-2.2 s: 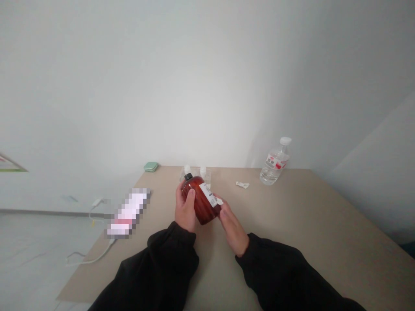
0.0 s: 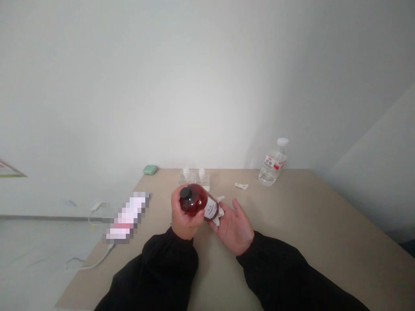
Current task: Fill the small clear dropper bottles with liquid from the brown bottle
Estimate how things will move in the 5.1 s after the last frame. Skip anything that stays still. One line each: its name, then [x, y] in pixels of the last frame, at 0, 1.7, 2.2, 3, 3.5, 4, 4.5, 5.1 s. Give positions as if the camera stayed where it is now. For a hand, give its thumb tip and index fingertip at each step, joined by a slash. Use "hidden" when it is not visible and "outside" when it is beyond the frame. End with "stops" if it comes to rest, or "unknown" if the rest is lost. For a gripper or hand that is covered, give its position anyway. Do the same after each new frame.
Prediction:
brown bottle with black cap: [200, 202] hidden [202, 205] [207, 207] [222, 179] [222, 173] stops
crumpled white tissue: [219, 213] [217, 216] [242, 211] [275, 206] stops

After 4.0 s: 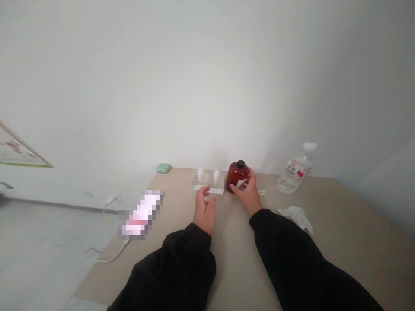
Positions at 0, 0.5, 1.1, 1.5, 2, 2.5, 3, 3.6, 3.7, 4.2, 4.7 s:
left hand: [212, 196]/[209, 189] [215, 195]/[210, 189] [215, 195]/[211, 189] [216, 195]/[211, 189] [219, 204]/[212, 192] [184, 266]/[190, 248] [144, 231]/[131, 218] [145, 231]/[136, 220] stops

